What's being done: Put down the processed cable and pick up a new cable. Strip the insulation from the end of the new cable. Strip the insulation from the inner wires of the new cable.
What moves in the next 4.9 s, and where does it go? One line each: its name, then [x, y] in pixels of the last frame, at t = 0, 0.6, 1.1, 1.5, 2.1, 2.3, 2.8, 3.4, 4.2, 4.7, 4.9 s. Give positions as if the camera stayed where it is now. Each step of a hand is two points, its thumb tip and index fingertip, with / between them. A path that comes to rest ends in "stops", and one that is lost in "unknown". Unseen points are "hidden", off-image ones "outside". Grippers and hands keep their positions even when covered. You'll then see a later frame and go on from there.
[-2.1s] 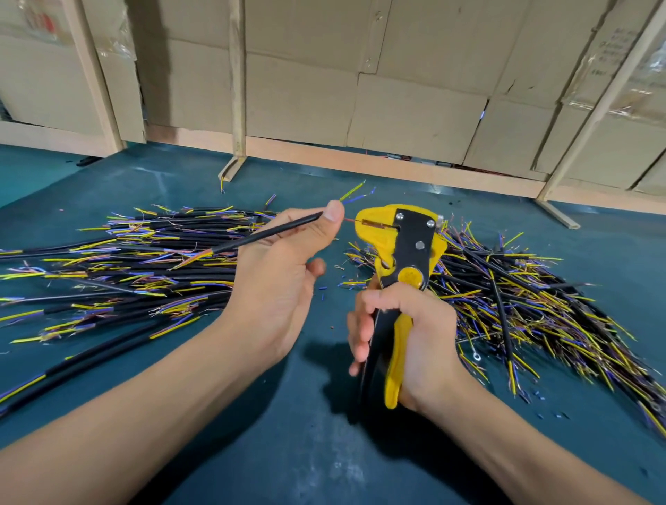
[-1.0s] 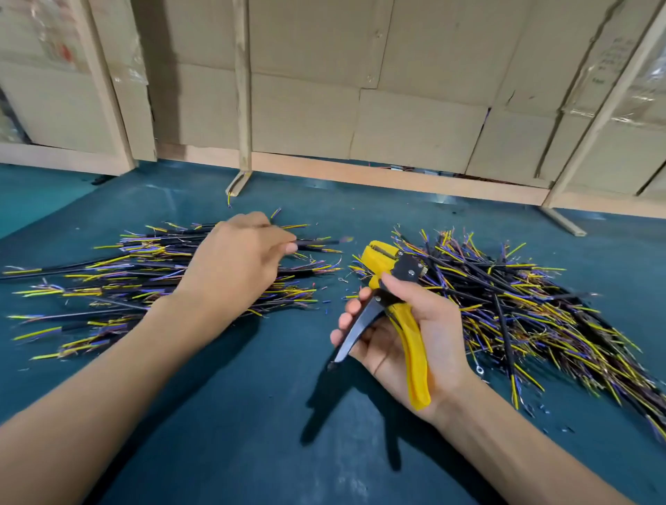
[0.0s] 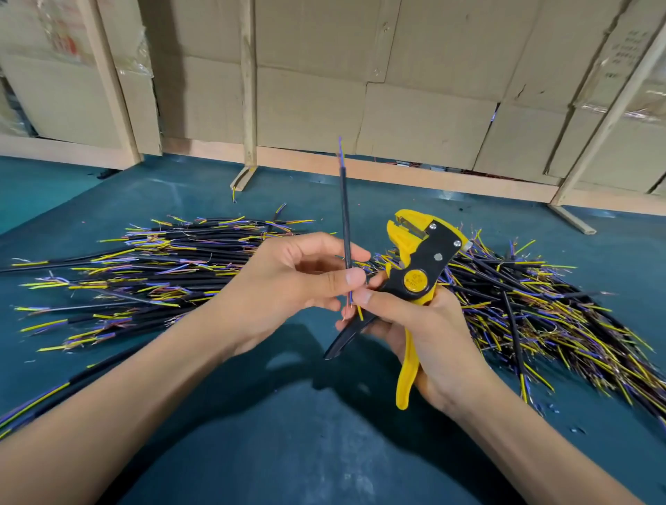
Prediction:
yellow and black wire stripper: [409, 288] [412, 289] [390, 308] [397, 307] [391, 311] [396, 311] [380, 308] [407, 282] [438, 272] [435, 277] [411, 288]
short black three-wire cable: [347, 229] [292, 221] [284, 218] [283, 227] [277, 231] [274, 241] [429, 199] hidden hidden hidden hidden
short black three-wire cable: hidden hidden hidden hidden hidden hidden hidden hidden [332, 287] [310, 294] [303, 288]
left hand: [360, 278]/[369, 260] [331, 245]/[335, 236] [345, 245]/[346, 238] [329, 230]/[339, 233] [333, 235]/[333, 228] [340, 237]/[334, 234] [406, 203]/[408, 190] [279, 263]/[268, 258] [358, 287]/[363, 278] [353, 260]/[360, 259] [343, 249]/[346, 256]
right hand: [355, 298]/[360, 290] [371, 280]/[372, 297] [345, 311]/[349, 329] [360, 306]/[361, 325] [350, 308]/[347, 328] [356, 316]/[357, 334] [341, 296]/[339, 316] [376, 271]/[358, 249] [378, 279]/[391, 272] [370, 284]/[386, 277] [351, 296]/[359, 292]

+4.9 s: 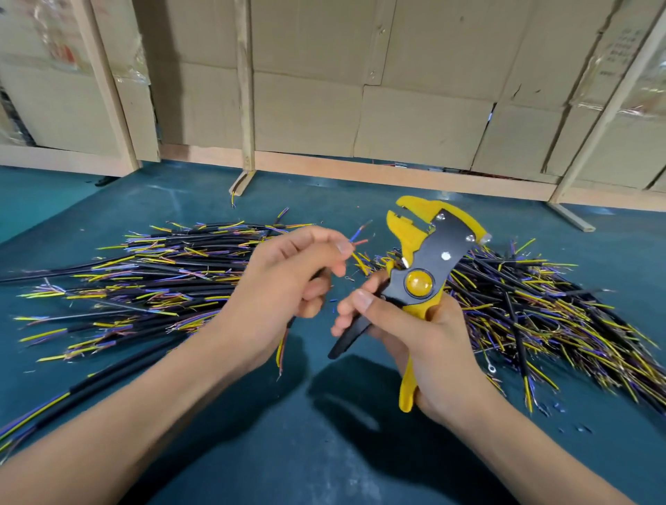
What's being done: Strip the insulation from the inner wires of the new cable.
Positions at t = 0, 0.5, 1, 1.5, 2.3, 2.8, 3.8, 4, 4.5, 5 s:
yellow and black wire stripper: [413, 289] [381, 305] [387, 303] [403, 288] [384, 305] [386, 306] [394, 304] [394, 303] [391, 303] [406, 290]
short black three-wire cable: [305, 292] [265, 290] [275, 292] [269, 242] [273, 244] [283, 251] [298, 256] [300, 256] [299, 261] [285, 267]
left hand: [344, 252]/[348, 259] [315, 253]/[309, 254] [328, 262]/[310, 263] [289, 225]/[305, 214] [262, 246]/[317, 220] [293, 239]/[327, 226] [311, 234]/[334, 222] [311, 236]/[334, 222] [315, 237]/[338, 224] [302, 217]/[316, 209]
right hand: [354, 299]/[362, 295] [340, 339]/[339, 344] [347, 341]/[351, 344] [362, 308]/[352, 317] [340, 325]/[334, 330] [342, 324]/[336, 331] [353, 337]/[350, 339] [357, 334]/[350, 337] [348, 335]/[345, 336] [371, 292]/[358, 311]

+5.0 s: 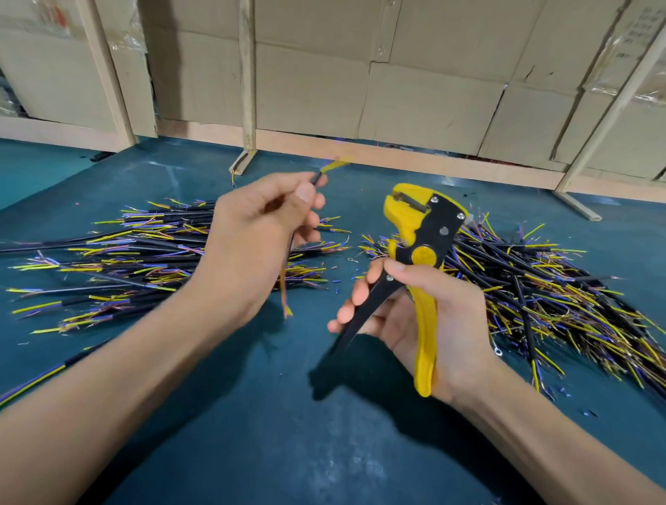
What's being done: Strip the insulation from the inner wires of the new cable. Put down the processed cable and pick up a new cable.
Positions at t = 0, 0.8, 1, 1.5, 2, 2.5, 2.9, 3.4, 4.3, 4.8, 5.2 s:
yellow and black wire stripper: [415, 267] [404, 283] [404, 279] [416, 268] [432, 260] [409, 267] [402, 269] [449, 248] [441, 252] [427, 257] [392, 282]
short black three-wire cable: [292, 231] [458, 249] stops
short black three-wire cable: hidden hidden hidden hidden [306, 250] [341, 247] [335, 242] [312, 278] [317, 318] [295, 264] [271, 256]
left hand: [307, 189]/[322, 181] [368, 196]/[333, 207] [288, 253]/[280, 255] [286, 250]/[285, 247] [320, 192]/[337, 192] [349, 223]/[352, 223] [340, 220]/[352, 203] [344, 236]/[345, 227] [362, 273]/[367, 268] [343, 222]/[328, 207] [317, 196]/[299, 167]
right hand: [378, 268]/[364, 287] [378, 263]/[368, 277] [383, 257]/[371, 276] [399, 246]/[377, 266] [383, 256]/[376, 262] [342, 294]/[350, 281] [341, 308]/[340, 288] [386, 253]/[386, 252] [378, 266]/[392, 252] [375, 262]/[373, 271] [341, 303]/[339, 312]

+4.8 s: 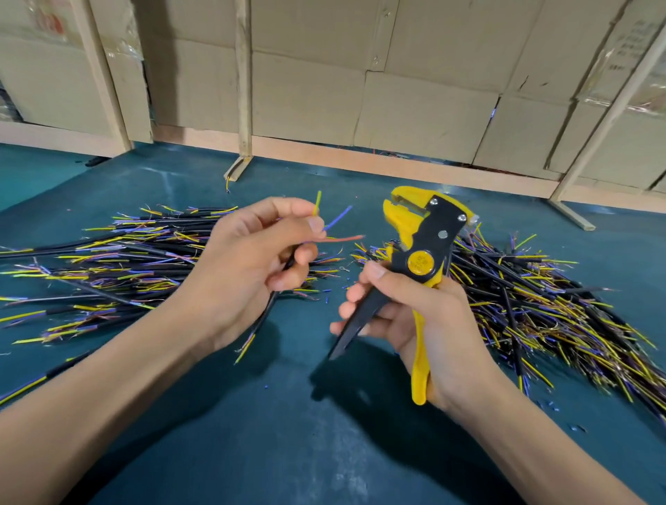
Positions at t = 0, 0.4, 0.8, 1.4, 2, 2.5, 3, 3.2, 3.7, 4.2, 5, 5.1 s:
yellow and black wire stripper: [413, 271] [378, 295] [383, 294] [378, 294] [374, 298] [394, 297] [373, 298] [383, 289] [427, 267] [435, 261] [375, 302] [375, 304]
short black three-wire cable: [281, 276] [257, 268] [265, 246] [262, 236] [253, 234] [259, 239] hidden hidden hidden hidden hidden hidden
short black three-wire cable: hidden hidden hidden hidden hidden hidden hidden hidden [290, 256] [308, 266] [266, 240] [269, 243]
left hand: [330, 235]/[315, 218] [303, 208]/[287, 179] [314, 210]/[286, 173] [304, 220]/[301, 199] [296, 215]/[292, 197] [307, 220]/[300, 201] [375, 177]/[381, 144] [277, 269]/[271, 269] [307, 245]/[320, 241] [341, 253]/[348, 258] [290, 197]/[299, 206] [293, 196]/[304, 205]
right hand: [362, 275]/[359, 283] [326, 317]/[324, 325] [339, 320]/[335, 327] [337, 318]/[325, 322] [340, 333]/[326, 330] [367, 336]/[363, 342] [343, 289]/[330, 311] [358, 275]/[343, 299] [384, 259]/[371, 265] [368, 279]/[376, 264] [331, 313]/[330, 328] [329, 315]/[329, 330]

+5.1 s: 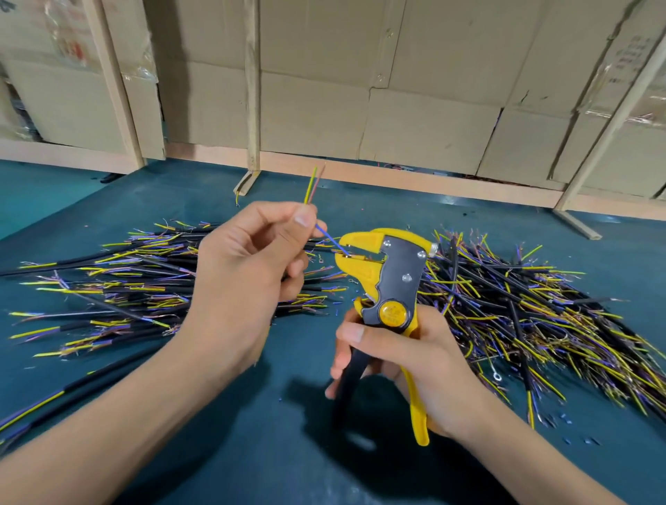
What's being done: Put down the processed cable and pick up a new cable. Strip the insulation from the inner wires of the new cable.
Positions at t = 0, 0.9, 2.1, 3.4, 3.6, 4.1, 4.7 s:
yellow and black wire stripper: [387, 318] [394, 314] [431, 289] [392, 319] [398, 318] [409, 314] [407, 312]
short black three-wire cable: [285, 260] [303, 291] [317, 308] [277, 261] [283, 266] [282, 267] hidden
left hand: [308, 215]/[318, 223] [320, 230]/[327, 240] [351, 268]/[351, 266] [319, 232]/[317, 229] [335, 244]/[325, 229] [320, 248]/[326, 235] [316, 237]/[318, 212]
right hand: [343, 329]/[342, 344] [347, 326]/[351, 342] [379, 287]/[375, 293] [346, 323]/[341, 346] [351, 323]/[346, 347] [368, 313]/[364, 347] [396, 276]/[375, 301]

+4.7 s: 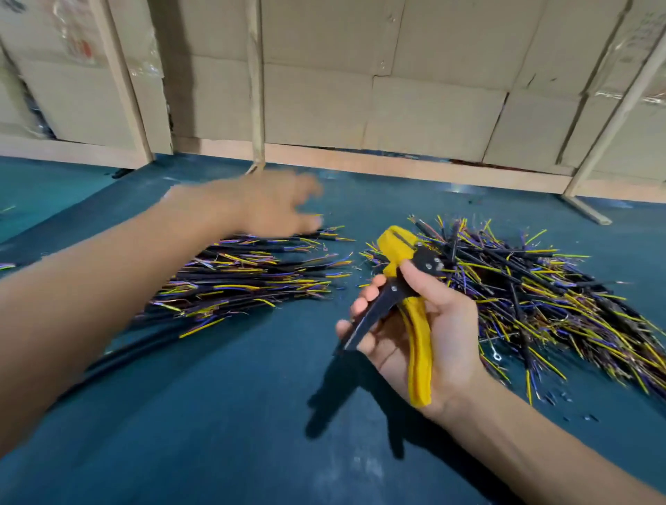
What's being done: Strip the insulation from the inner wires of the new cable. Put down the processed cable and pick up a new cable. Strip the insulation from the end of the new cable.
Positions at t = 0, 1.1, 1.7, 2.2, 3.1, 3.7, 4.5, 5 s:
yellow and black wire stripper: [406, 292] [432, 266] [410, 278] [433, 270] [399, 293] [407, 296] [395, 299] [394, 296]
short black three-wire cable: hidden [343, 229] [323, 221] [333, 240] [267, 195] [268, 202] [261, 224] [258, 216]
left hand: [319, 224]/[321, 200] [337, 238]/[358, 235] [348, 263]/[350, 245] [352, 283]/[360, 264] [330, 220]/[315, 204] [334, 224]/[316, 208] [328, 223]/[308, 217] [326, 214]/[306, 213]
right hand: [396, 258]/[375, 281] [378, 264]/[379, 262] [351, 299]/[360, 286] [375, 278]/[385, 267] [348, 304]/[349, 315] [363, 315]/[368, 321] [350, 308]/[348, 318] [362, 302]/[359, 318]

